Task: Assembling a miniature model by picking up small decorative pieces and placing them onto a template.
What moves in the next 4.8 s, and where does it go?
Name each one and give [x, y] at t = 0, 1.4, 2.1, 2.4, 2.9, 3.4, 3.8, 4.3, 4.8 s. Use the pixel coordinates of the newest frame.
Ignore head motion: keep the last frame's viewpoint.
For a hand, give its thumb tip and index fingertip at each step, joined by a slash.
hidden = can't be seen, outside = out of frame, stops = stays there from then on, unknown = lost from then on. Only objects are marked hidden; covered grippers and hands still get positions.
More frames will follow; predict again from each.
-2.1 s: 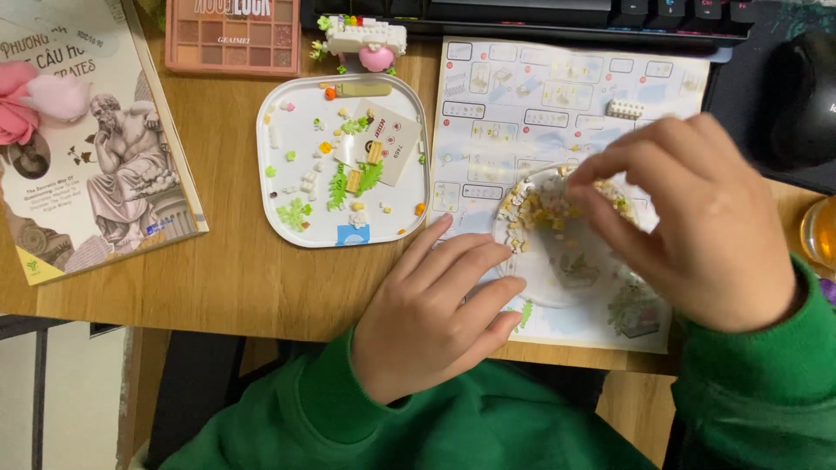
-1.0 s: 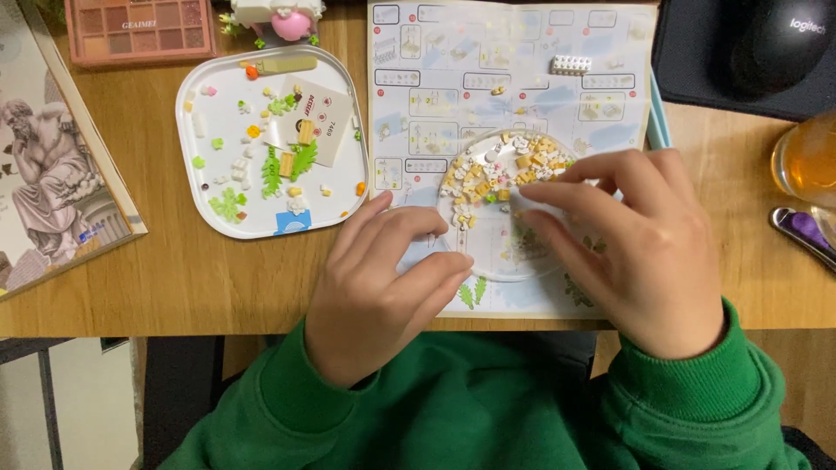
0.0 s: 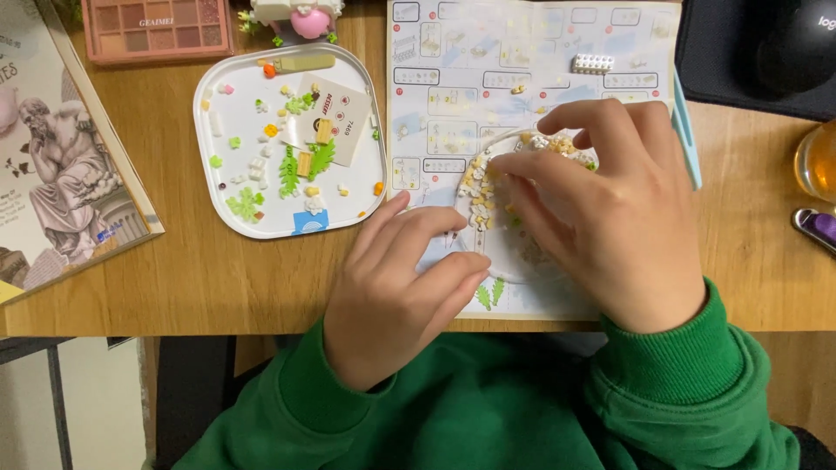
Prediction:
left hand: [478, 259]/[472, 268] [479, 258]/[468, 270] [477, 260]/[466, 273] [476, 262]/[467, 274] [473, 261]/[469, 270] [455, 257]/[463, 262] [448, 256]/[451, 247] stops
right hand: [510, 165]/[510, 161] [508, 113]/[516, 104] [512, 107]/[512, 99] [517, 103]/[518, 94] [577, 113]/[577, 103] [587, 201]/[590, 170] [594, 210]/[598, 181] [520, 229]/[512, 185] [520, 184]/[522, 185]

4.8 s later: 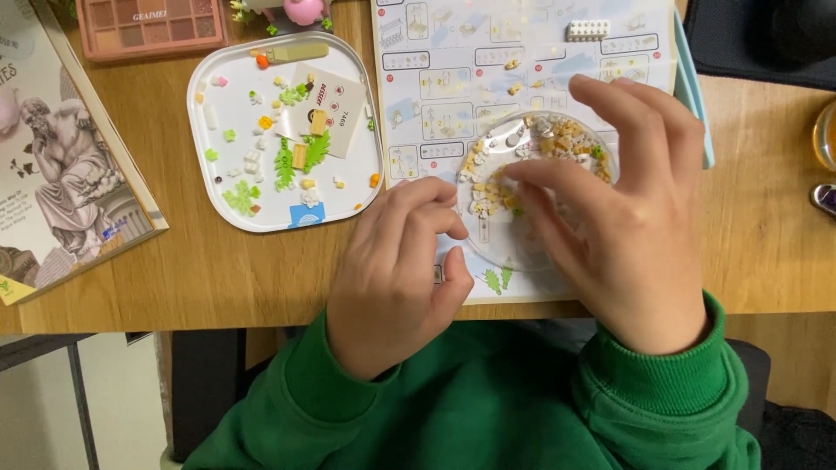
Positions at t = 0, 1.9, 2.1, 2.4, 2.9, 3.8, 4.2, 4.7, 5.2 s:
right hand: [519, 168]/[521, 168] [483, 168]/[478, 153] [478, 179]/[483, 170] [485, 171]/[492, 165] [476, 173]/[485, 165] [563, 71]/[572, 69] [622, 65]/[618, 65] [598, 107]/[599, 105] [645, 91]/[632, 90]

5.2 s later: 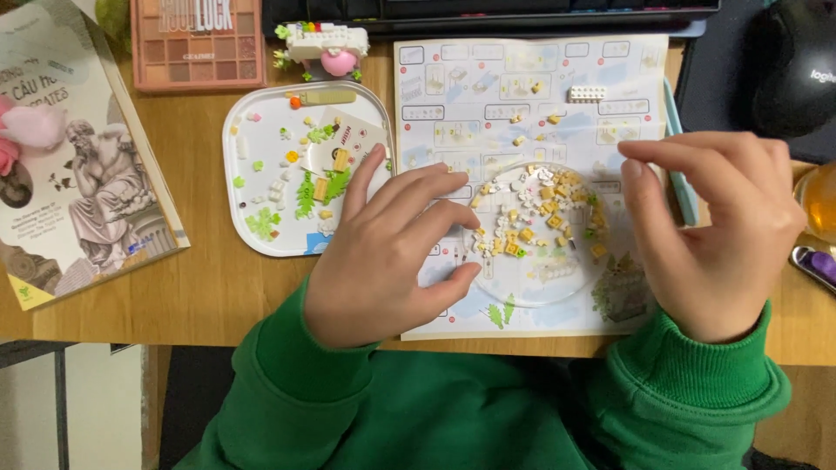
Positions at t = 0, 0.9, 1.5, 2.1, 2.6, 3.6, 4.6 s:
left hand: [473, 261]/[464, 233] [477, 263]/[468, 229] [475, 263]/[466, 231] [475, 266]/[467, 228] [361, 214]/[339, 187] [220, 191]/[216, 202] [274, 187]/[266, 181]
right hand: [643, 153]/[631, 151] [561, 209]/[569, 203] [607, 196]/[609, 203] [610, 170]/[599, 159] [609, 188]/[601, 181] [609, 189]/[603, 178] [594, 202]/[600, 182]

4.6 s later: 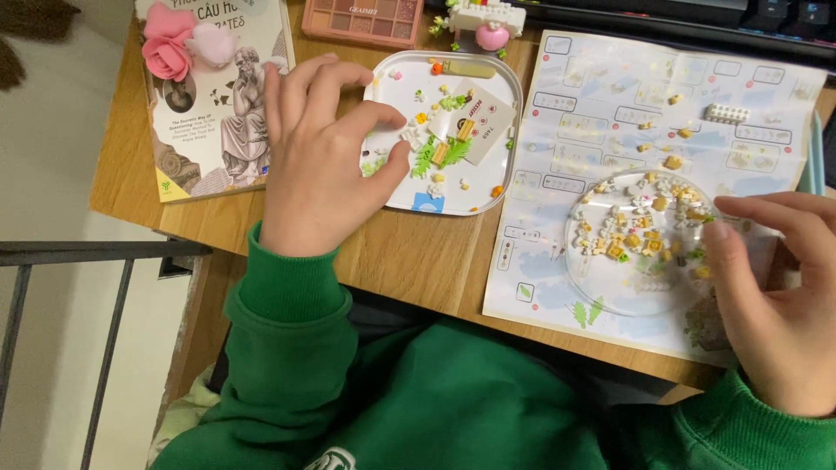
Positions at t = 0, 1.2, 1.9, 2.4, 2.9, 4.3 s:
clear round dish of tiny bricks: [643, 242] [659, 257] [390, 185] [802, 273] outside outside
tiny white brick: hidden [601, 193] [237, 233] hidden hidden hidden
left hand: [401, 140]/[395, 134] [595, 184]/[614, 185] [244, 227]/[245, 208] [561, 314]/[596, 304] [604, 319]/[628, 311] [604, 320]/[631, 316]
right hand: [712, 223]/[723, 204] [595, 318]/[747, 193] [362, 254]/[405, 111] [705, 321]/outside [813, 379]/outside outside

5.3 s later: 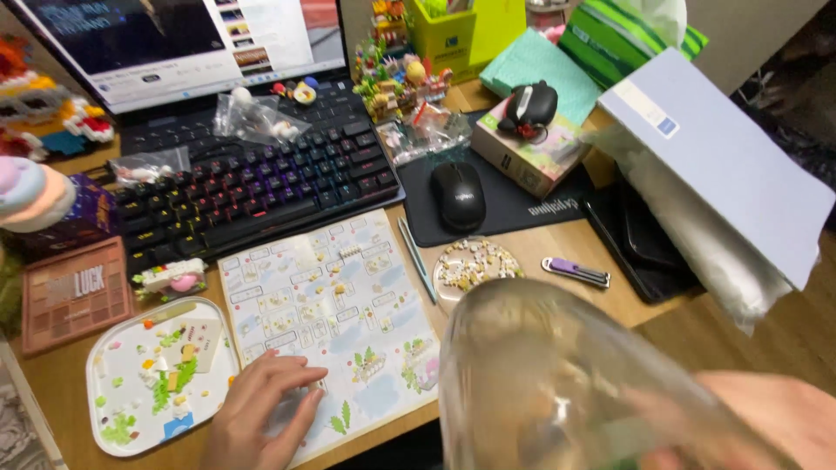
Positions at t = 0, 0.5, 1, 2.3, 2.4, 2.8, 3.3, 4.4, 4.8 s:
glass mug of orange drink: [562, 385] [572, 363] [584, 338] [479, 247] [479, 247] hidden hidden hidden hidden
left hand: [320, 394]/[323, 376] [335, 372]/[335, 351] [323, 375]/[326, 355] [306, 379]/[306, 368] [305, 377]/[306, 368] [282, 391]/[281, 373] [311, 368]/[305, 341] [284, 317]/[292, 341] [297, 284]/[297, 299]

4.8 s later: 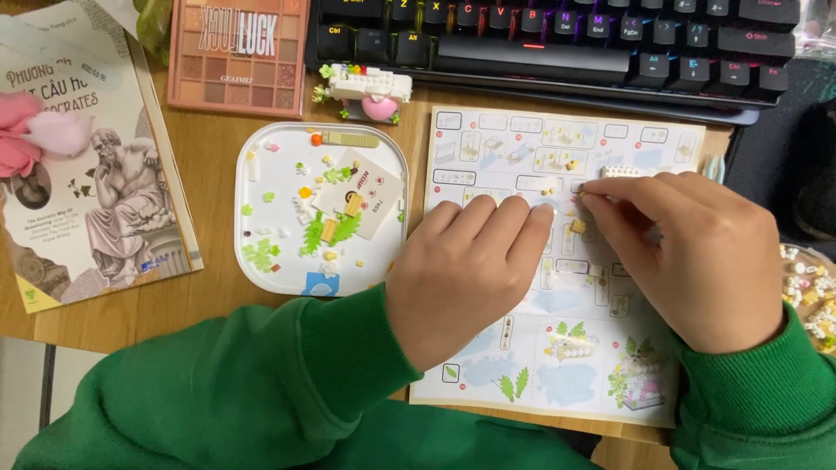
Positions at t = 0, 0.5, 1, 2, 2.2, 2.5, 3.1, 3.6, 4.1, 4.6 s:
tiny yellow and white brick: [570, 164] [570, 164] [570, 164] [570, 164] [567, 165] [573, 186] [558, 251] [553, 252] stops
left hand: [541, 204]/[527, 223] [521, 202]/[518, 239] [539, 206]/[534, 213] [492, 220]/[492, 267] [497, 223]/[501, 262] [489, 227]/[501, 274] [494, 216]/[499, 264] [513, 235]/[499, 249] [528, 236]/[512, 247] [515, 220]/[515, 246]
right hand: [593, 197]/[596, 192] [584, 205]/[588, 200] [570, 235]/[576, 227] [602, 173]/[590, 151] [595, 167]/[579, 156] [581, 174]/[593, 172] [566, 251]/[572, 235] [561, 256]/[564, 232] [562, 254]/[565, 241] [560, 248]/[567, 232]

